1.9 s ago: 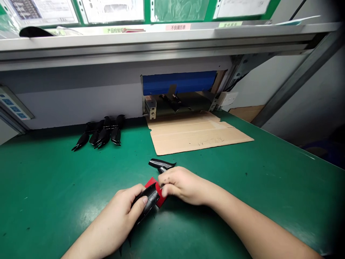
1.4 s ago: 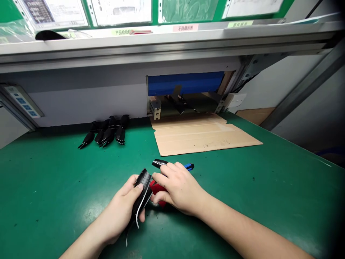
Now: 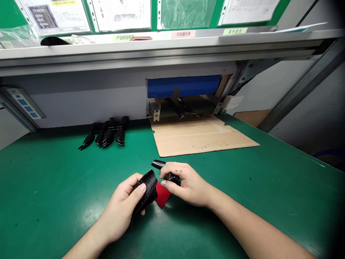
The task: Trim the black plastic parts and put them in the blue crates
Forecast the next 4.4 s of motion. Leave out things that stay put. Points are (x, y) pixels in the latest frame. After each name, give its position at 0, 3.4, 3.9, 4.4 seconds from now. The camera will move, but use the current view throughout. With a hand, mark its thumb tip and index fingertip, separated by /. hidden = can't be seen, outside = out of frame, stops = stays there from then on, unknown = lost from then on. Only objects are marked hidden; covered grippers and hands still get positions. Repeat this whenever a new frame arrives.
pair of curved black plastic parts: (158, 165) hidden hidden (181, 185)

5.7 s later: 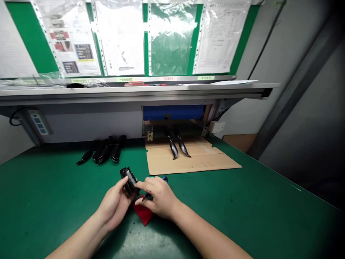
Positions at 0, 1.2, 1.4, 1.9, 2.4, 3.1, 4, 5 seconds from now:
blue utility knife: (156, 188) (155, 178) (155, 179) (158, 182) (158, 185) (157, 189) hidden hidden
pair of curved black plastic parts: (129, 182) (114, 190) (114, 190) (114, 192) (115, 190) (116, 187) (117, 189) (113, 189)
left hand: (129, 178)/(134, 178) (116, 194)/(116, 182) (117, 195)/(116, 182) (118, 198)/(115, 185) (117, 194)/(114, 184) (117, 188)/(117, 179) (116, 190)/(117, 180) (114, 192)/(122, 179)
right hand: (137, 201)/(137, 186) (130, 194)/(136, 193) (129, 196)/(139, 197) (129, 198)/(140, 201) (132, 195)/(137, 201) (121, 199)/(131, 197) (120, 204)/(128, 211) (125, 203)/(125, 203)

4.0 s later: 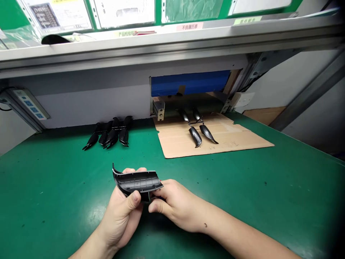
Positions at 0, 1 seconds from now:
right hand: (145, 203)/(153, 205) (148, 196)/(148, 197)

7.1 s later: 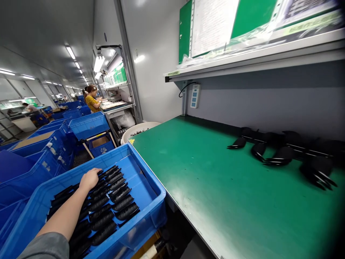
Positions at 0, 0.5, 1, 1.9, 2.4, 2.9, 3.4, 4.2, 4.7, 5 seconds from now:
molded set of black plastic parts: hidden hidden hidden outside outside (344, 255) outside outside outside outside

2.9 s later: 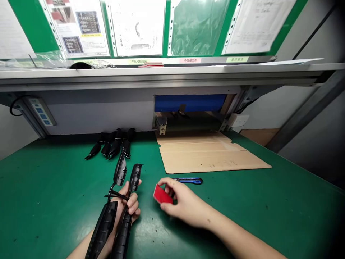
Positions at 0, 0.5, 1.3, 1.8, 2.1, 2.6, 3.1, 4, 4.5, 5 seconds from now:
red sanding pad: (162, 196) (153, 194) (150, 207) (167, 184) (157, 194) (162, 197) (165, 211) (167, 215) stops
molded set of black plastic parts: (119, 200) (130, 213) (132, 215) (133, 215) (134, 213) (134, 215) (113, 200) outside (174, 182) (177, 190)
thin black plastic runner: hidden hidden hidden hidden hidden hidden hidden hidden (168, 176) (174, 186)
left hand: (130, 181)/(140, 180) (140, 194)/(143, 208) (145, 201)/(140, 213) (144, 197)/(149, 202) (144, 198)/(145, 209) (145, 198)/(151, 206) (126, 178)/(135, 173) unknown
right hand: (163, 207)/(159, 189) (154, 205)/(150, 190) (154, 210)/(145, 199) (170, 180)/(161, 176) (156, 194)/(153, 197) (158, 199)/(151, 202) (166, 225)/(157, 203) outside (199, 178)/(195, 179) (191, 197)/(184, 182)

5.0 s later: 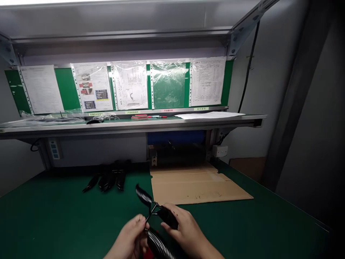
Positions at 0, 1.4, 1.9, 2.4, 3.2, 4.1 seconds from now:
blue utility knife: (167, 213) (167, 213) (167, 213) (167, 213) (161, 213) (167, 206)
thin black plastic runner: (150, 213) (115, 211) (71, 220) hidden hidden hidden
pair of curved black plastic parts: hidden (129, 233) (130, 228) (131, 221) (128, 223) (130, 244)
pair of curved black plastic parts: hidden hidden hidden (133, 225) (173, 243) hidden
left hand: (144, 214)/(145, 227) (123, 209)/(123, 207) (72, 202)/(79, 202) (129, 227)/(133, 217) (127, 210)/(135, 207) (137, 229)/(144, 245)
right hand: (165, 225)/(161, 211) (147, 239)/(132, 219) unknown

